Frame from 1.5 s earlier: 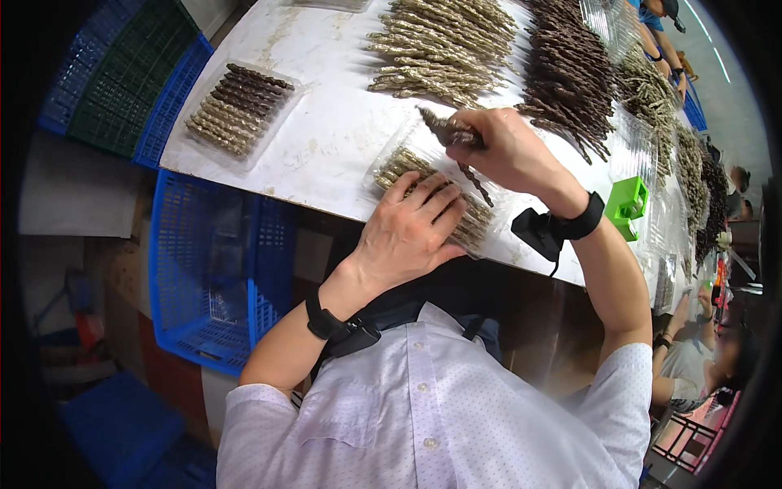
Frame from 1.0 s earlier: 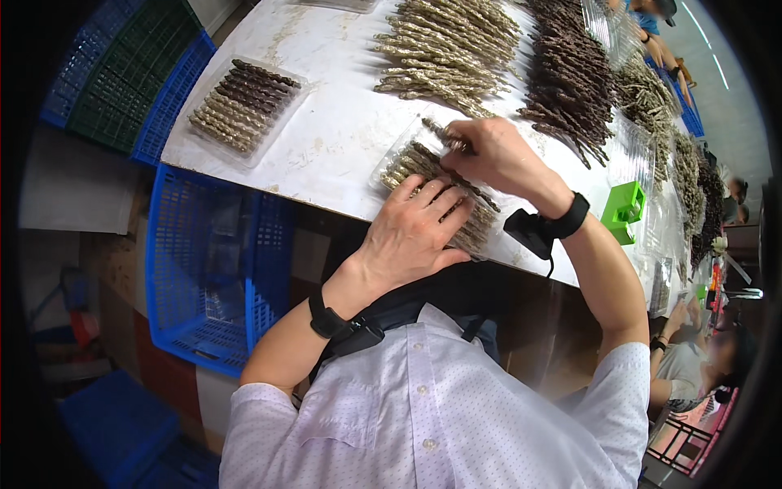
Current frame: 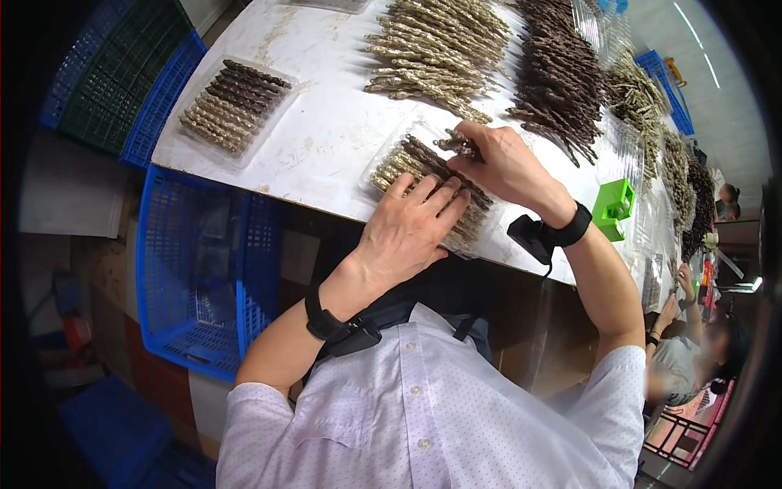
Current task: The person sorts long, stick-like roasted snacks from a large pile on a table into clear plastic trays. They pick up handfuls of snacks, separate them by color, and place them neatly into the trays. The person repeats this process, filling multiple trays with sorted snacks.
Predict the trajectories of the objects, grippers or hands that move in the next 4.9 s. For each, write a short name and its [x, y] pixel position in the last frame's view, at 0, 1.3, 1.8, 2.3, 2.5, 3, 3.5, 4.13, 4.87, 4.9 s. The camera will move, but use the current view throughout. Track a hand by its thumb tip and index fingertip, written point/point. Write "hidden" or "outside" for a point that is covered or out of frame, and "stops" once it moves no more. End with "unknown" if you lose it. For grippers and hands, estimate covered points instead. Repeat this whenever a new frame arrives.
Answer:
bunch of dark brown snack sticks: [464, 147] [467, 125] [487, 109] [478, 140] [467, 148] [503, 122] [478, 186] [509, 128] [476, 146] [472, 145]
left hand: [443, 250]/[465, 196] [443, 236]/[462, 188] stops
right hand: [452, 159]/[464, 147] [439, 125]/[461, 124] [450, 110]/[472, 126] [460, 148]/[479, 144] [459, 155]/[471, 147] [481, 111]/[484, 119] [488, 187]/[466, 176] [498, 129]/[498, 120] [471, 135]/[480, 131] [468, 138]/[477, 133]

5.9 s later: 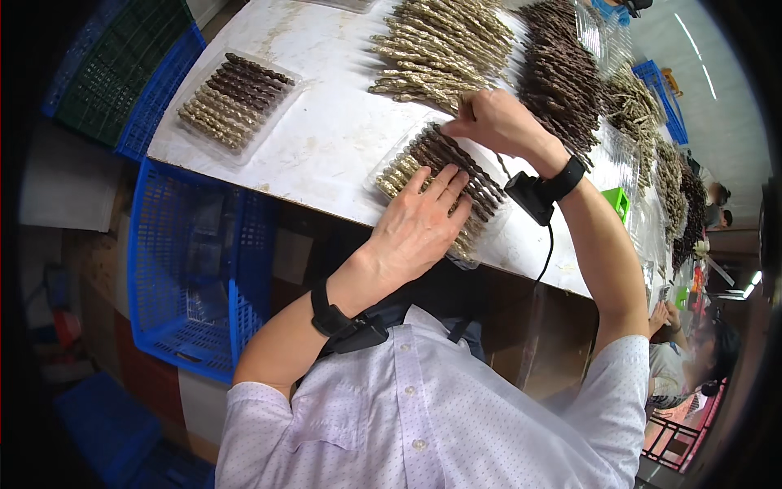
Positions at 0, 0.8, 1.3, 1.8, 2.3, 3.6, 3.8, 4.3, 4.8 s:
clear plastic snack tray: [442, 191] [438, 189] [440, 189] [444, 188] [406, 177] [360, 193] [309, 161] [221, 82] [219, 82]
bunch of dark brown snack sticks: [484, 134] [476, 157] [479, 148] [472, 161] hidden hidden hidden hidden hidden
left hand: [443, 237]/[464, 195] [441, 236]/[462, 194] [440, 235]/[463, 195] [443, 237]/[465, 195] [384, 256]/[421, 188] [323, 233]/[321, 214] [273, 215]/[278, 195] [172, 128]/[180, 126] [129, 131]/[131, 130]
right hand: [445, 131]/[472, 124] [466, 154]/[480, 154] [478, 146]/[487, 146] [472, 156]/[464, 137] [442, 153]/[438, 131] [423, 203]/[426, 188] [434, 206]/[432, 194] [472, 229]/[466, 214] [621, 231]/[620, 228]

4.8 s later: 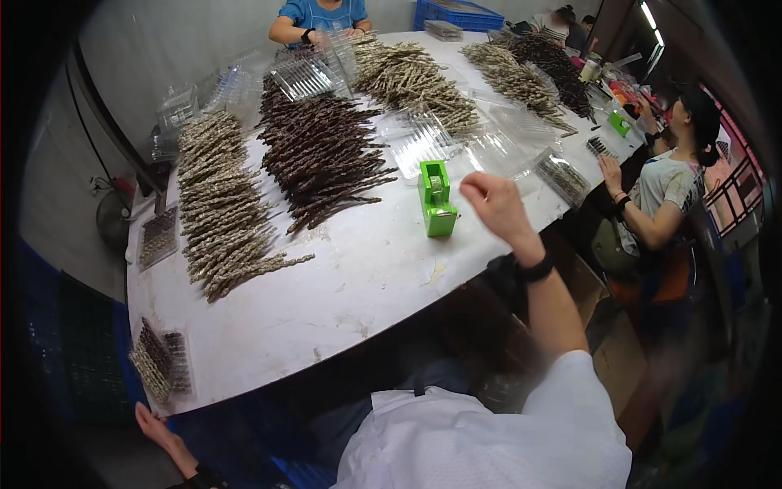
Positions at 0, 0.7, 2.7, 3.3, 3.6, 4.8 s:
clear plastic snack tray: [422, 141] [355, 169] [270, 332] [269, 332] [268, 333] [267, 324]
bunch of pale snack sticks: hidden [240, 277] [258, 262] [281, 207] [325, 212] [228, 305]
left hand: [139, 404]/[139, 402] [278, 372]/[274, 369] [299, 361]/[291, 356] [298, 361]/[289, 357] [300, 362]/[288, 354] [294, 359]/[289, 349]
right hand: [463, 188]/[463, 184] [431, 233]/[429, 232] [290, 251]/[289, 237] [283, 210]/[275, 200] [322, 222]/[315, 210] [252, 315]/[264, 304]

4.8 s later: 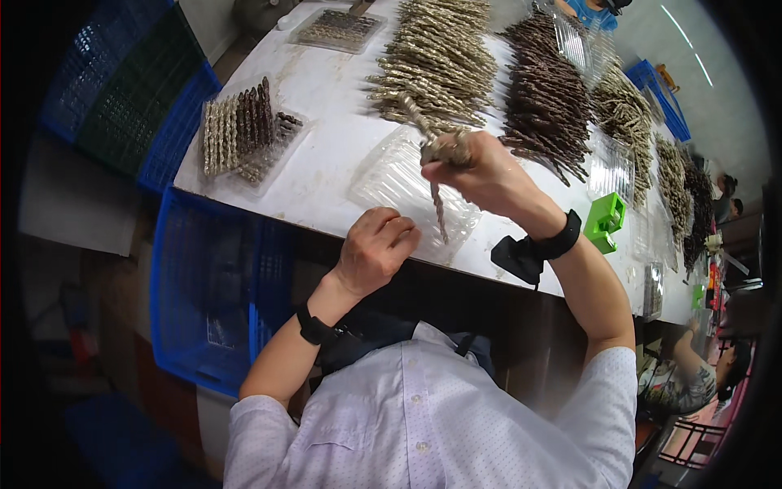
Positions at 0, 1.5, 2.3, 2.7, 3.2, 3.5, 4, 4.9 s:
bunch of pale snack sticks: [440, 149] [429, 168] [440, 201] [441, 153] [430, 170] [434, 181] [420, 167] [472, 134]
left hand: [406, 244]/[414, 232] [416, 236]/[418, 228] [420, 235]/[421, 224] [421, 232]/[421, 221] [419, 233]/[422, 222] [418, 234]/[421, 224] [422, 234]/[425, 219] [437, 253]/[437, 216]
right hand: [426, 175]/[444, 176] [421, 194]/[434, 183] [433, 219]/[442, 208] [423, 178]/[442, 169] [419, 198]/[440, 186] [423, 194]/[439, 187] [415, 178]/[427, 167] [450, 151]/[470, 147]

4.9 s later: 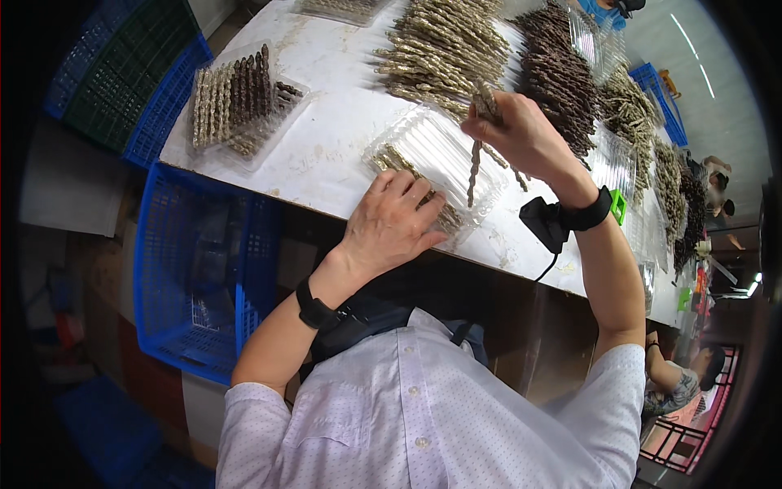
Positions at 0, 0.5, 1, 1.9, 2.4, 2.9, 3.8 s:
bunch of pale snack sticks: [485, 117] [426, 136] [436, 123] [440, 151] [441, 160] [457, 164] [427, 185]
left hand: [439, 237]/[441, 198] [438, 238]/[442, 197] [439, 238]/[443, 195] [439, 239]/[444, 195] [437, 239]/[442, 197] [429, 229]/[430, 213] [428, 221]/[424, 202]
right hand: [461, 132]/[480, 130] [415, 154]/[439, 144] [417, 142]/[448, 143] [424, 168]/[452, 164] [434, 166]/[449, 165] [430, 130]/[454, 151] [439, 195]/[441, 191]

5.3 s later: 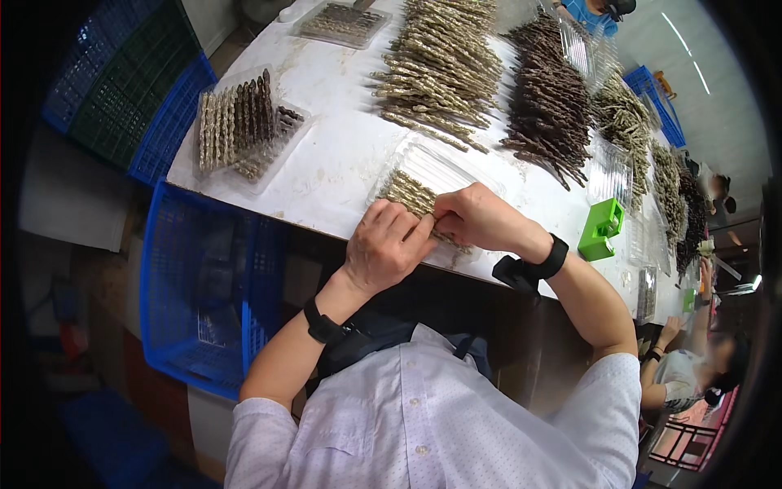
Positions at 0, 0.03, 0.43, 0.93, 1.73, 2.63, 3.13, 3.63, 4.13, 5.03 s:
bunch of dark brown snack sticks: hidden hidden hidden [533, 156] [536, 157] [565, 196] [547, 185] [470, 162] [440, 170] [452, 164]
right hand: [446, 226]/[443, 224] [445, 225]/[443, 223] [470, 204]/[469, 202] [539, 155]/[537, 148] [532, 157]/[531, 147] [555, 185]/[562, 178] [527, 183]/[533, 174] [466, 170]/[470, 159] [438, 184]/[435, 168] [448, 176]/[454, 168]

